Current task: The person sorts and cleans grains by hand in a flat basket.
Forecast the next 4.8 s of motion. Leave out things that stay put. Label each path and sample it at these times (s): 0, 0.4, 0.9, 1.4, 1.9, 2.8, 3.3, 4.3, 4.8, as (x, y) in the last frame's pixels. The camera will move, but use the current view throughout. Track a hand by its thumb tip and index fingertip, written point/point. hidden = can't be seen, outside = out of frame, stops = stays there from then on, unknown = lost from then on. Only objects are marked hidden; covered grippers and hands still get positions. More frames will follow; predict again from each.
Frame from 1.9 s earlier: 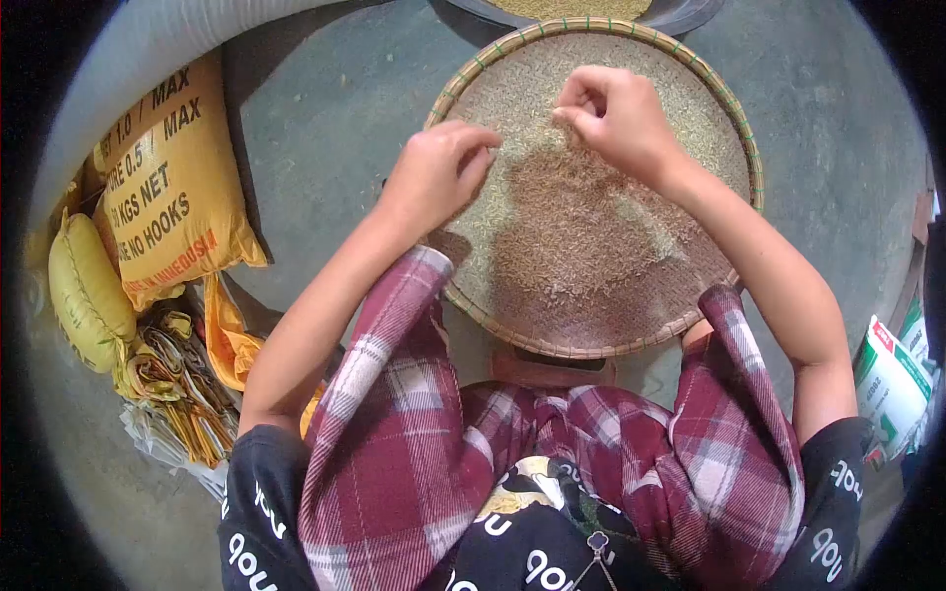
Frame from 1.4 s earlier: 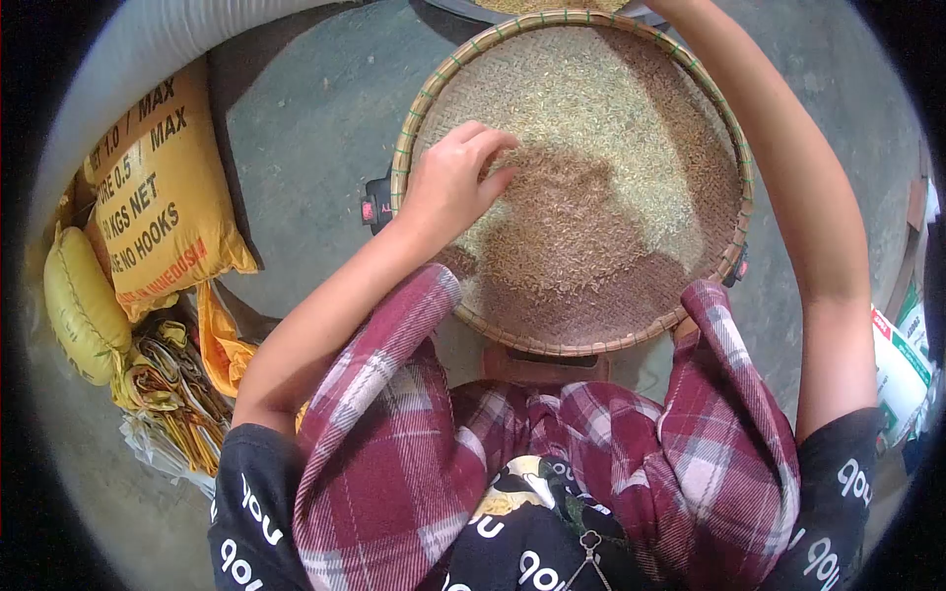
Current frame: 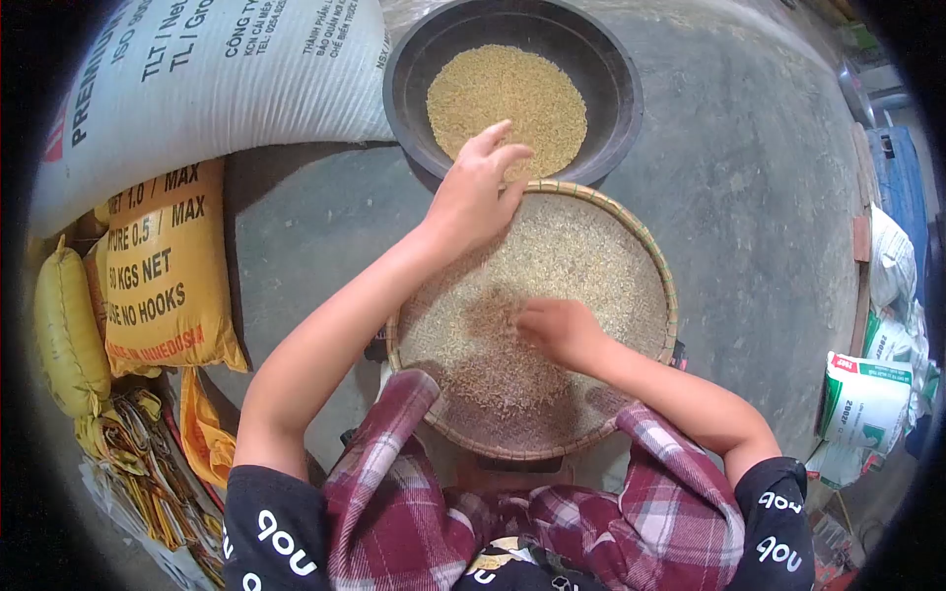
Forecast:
left hand: (519, 179)/(525, 146) (504, 270)/(514, 249) (514, 310)/(520, 272) (507, 296)/(511, 288) (499, 278)/(512, 272) (485, 271)/(489, 252) (489, 316)/(494, 303) (483, 152)/(482, 135) (487, 186)/(494, 172)
right hand: (522, 335)/(526, 328) (549, 308)/(541, 302) (562, 313)/(561, 279) (564, 300)/(565, 297) (564, 285)/(561, 269) (522, 291)/(526, 286) (533, 283)/(540, 282) (500, 319)/(503, 310) (507, 312)/(513, 304)

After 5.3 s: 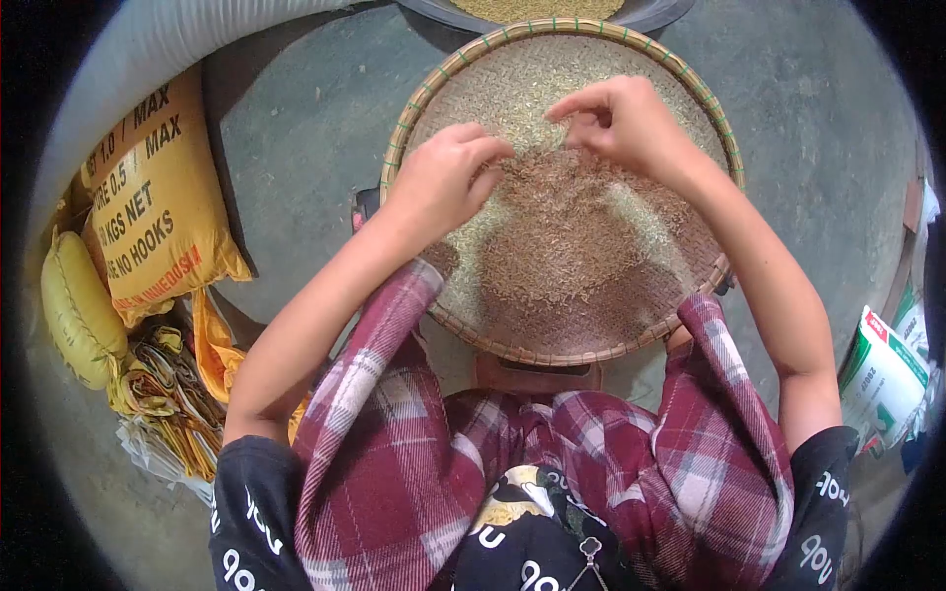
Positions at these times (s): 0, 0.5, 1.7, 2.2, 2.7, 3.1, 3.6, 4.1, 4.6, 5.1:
left hand: (497, 170)/(506, 150) (526, 175)/(526, 162) unknown
right hand: (568, 125)/(558, 113) outside unknown

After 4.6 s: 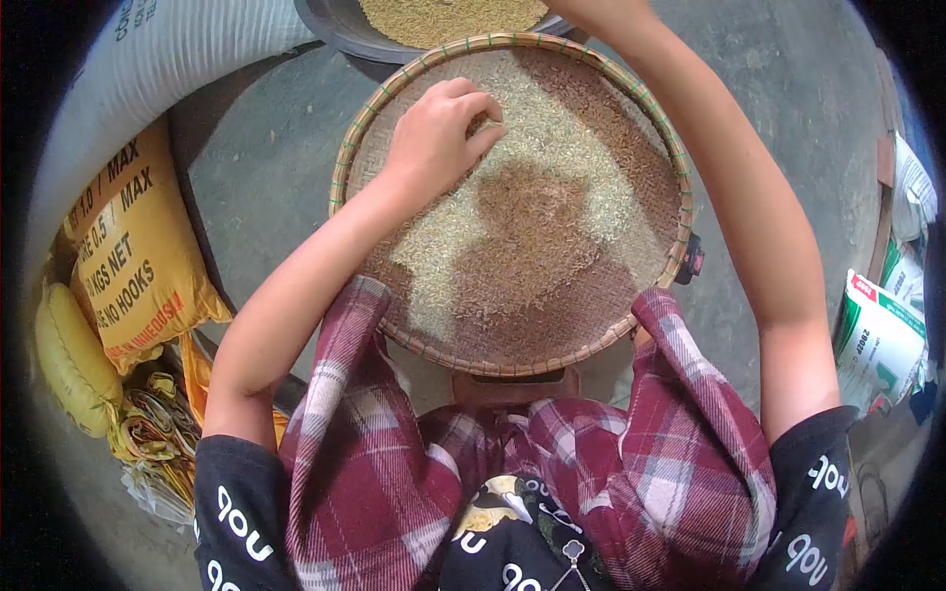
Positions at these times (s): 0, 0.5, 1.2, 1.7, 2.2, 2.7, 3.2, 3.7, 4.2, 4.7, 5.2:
round woven bamboo winnowing basket: (510, 204) (510, 204) (510, 204) (510, 204) (510, 204) (510, 204) (510, 204) (515, 203) (514, 157) (501, 160) (515, 189)
left hand: (497, 128)/(489, 116) (464, 41)/(459, 27) (538, 107)/(546, 91) (552, 140)/(553, 129) (545, 133)/(547, 128) (521, 102)/(528, 77) (551, 246)/(581, 173) (399, 187)/(385, 158) (307, 120)/(300, 148) (310, 106)/(292, 137) (345, 156)/(327, 182)
right hand: outside (570, 129)/(592, 117) (591, 118)/(593, 114) (599, 150)/(598, 138) (593, 148)/(597, 141) outside (634, 65)/(631, 51) (672, 173)/(691, 195) (706, 102)/(709, 142) (708, 96)/(716, 147) (683, 140)/(694, 180)

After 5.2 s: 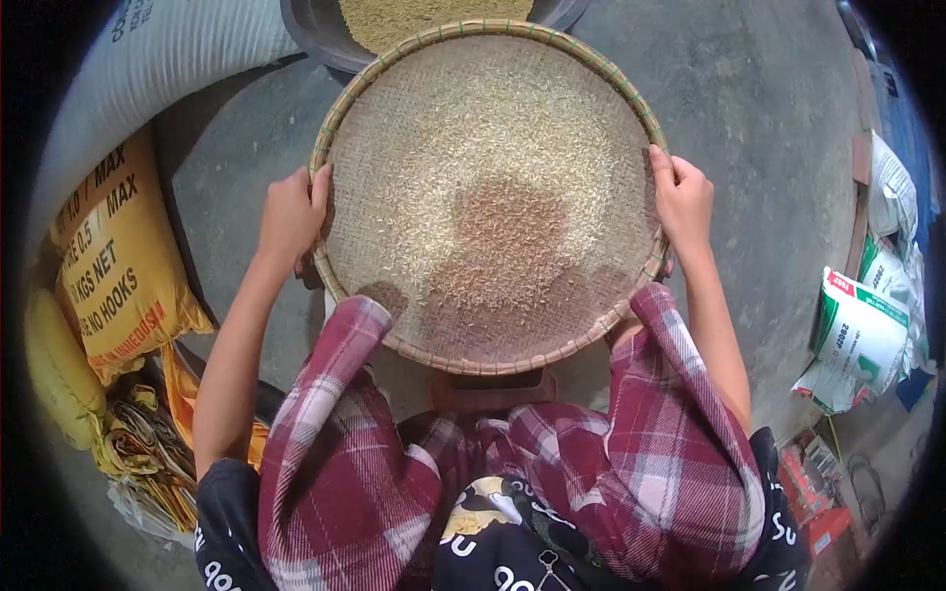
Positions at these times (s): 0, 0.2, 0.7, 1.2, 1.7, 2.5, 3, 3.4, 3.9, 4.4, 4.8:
left hand: (326, 165)/(308, 190) (330, 175)/(314, 198) (324, 165)/(317, 140) (378, 166)/(380, 140) (466, 213)/(469, 197) (472, 151)/(473, 149) (405, 5)/outside (490, 225)/(494, 209) (492, 240)/(487, 227) (483, 225)/(484, 211) (475, 223)/(475, 211)
right hand: (652, 145)/(664, 183) (646, 151)/(661, 180) (536, 226)/(540, 198) (537, 210)/(542, 201) (539, 84)/(545, 90) (500, 229)/(498, 205) (502, 212)/(504, 202) (495, 4)/outside (514, 210)/(503, 189) (514, 210)/(515, 204) (471, 34)/(467, 27)

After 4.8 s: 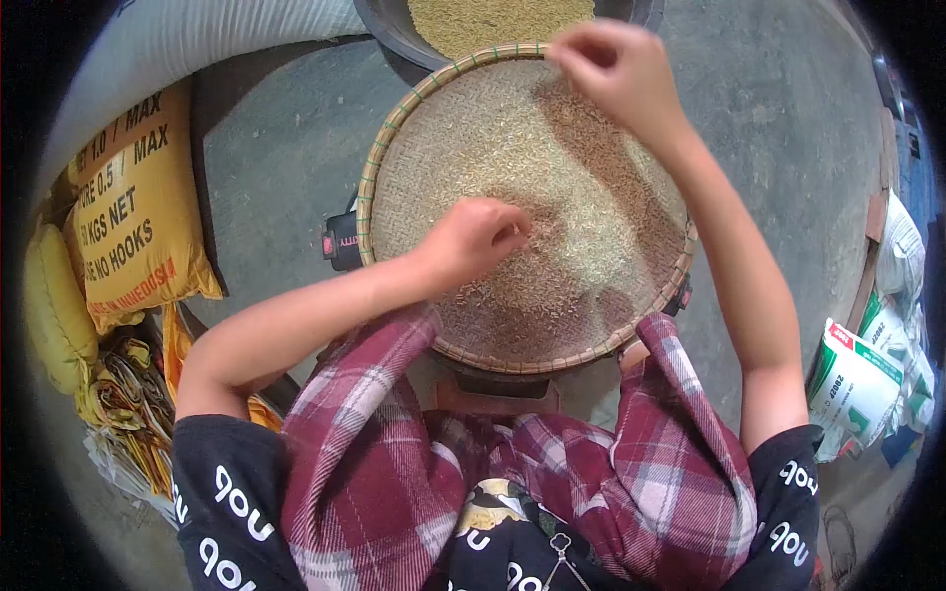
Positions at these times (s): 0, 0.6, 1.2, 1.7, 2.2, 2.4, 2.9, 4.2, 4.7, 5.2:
left hand: (522, 234)/(523, 222) (440, 15)/outside (473, 138)/(478, 123) (481, 169)/(479, 151) (479, 165)/(473, 158) (479, 158)/(471, 152) (455, 2)/outside (502, 132)/(491, 127) (502, 6)/outside (512, 36)/(518, 22)
right hand: (555, 57)/(551, 49) (524, 170)/(524, 145) (527, 156)/(537, 147) (556, 35)/(544, 23) (530, 120)/(528, 111) (513, 160)/(521, 150) (521, 145)/(532, 142) (611, 99)/(606, 91) (575, 157)/(574, 150) (578, 149)/(592, 146)

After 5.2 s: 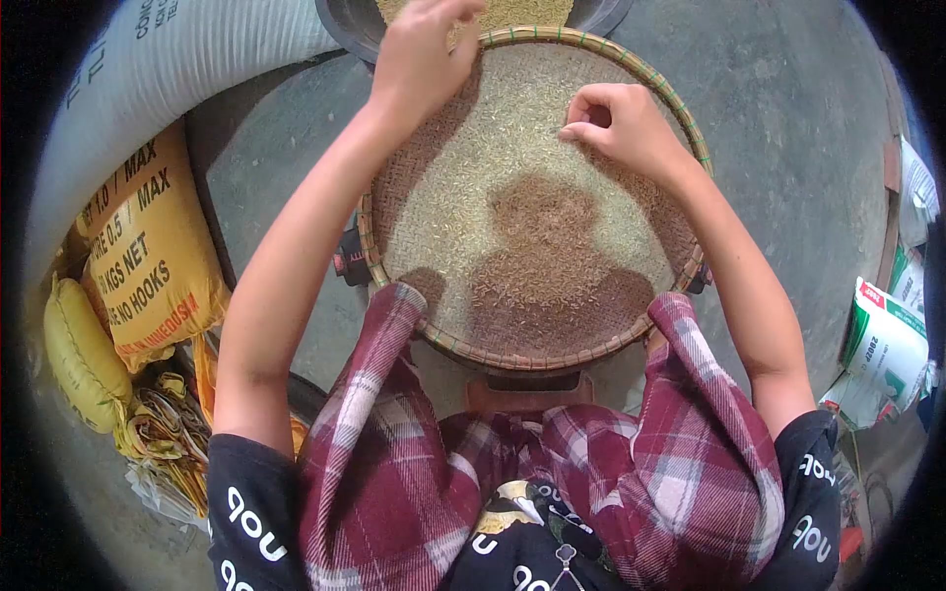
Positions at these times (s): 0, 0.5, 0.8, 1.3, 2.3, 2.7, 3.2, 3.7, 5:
left hand: (475, 25)/(478, 10) (514, 129)/(510, 118) (513, 130)/(507, 120) outside (520, 162)/(515, 155) (487, 29)/(479, 23) (456, 76)/(453, 66) (475, 207)/(479, 192) (493, 187)/(491, 183)
right hand: (567, 130)/(582, 125) (566, 102)/(574, 100) (581, 111)/(577, 105) (568, 140)/(573, 126) outside (544, 175)/(539, 158) (541, 169)/(548, 161) outside (639, 176)/(646, 166)

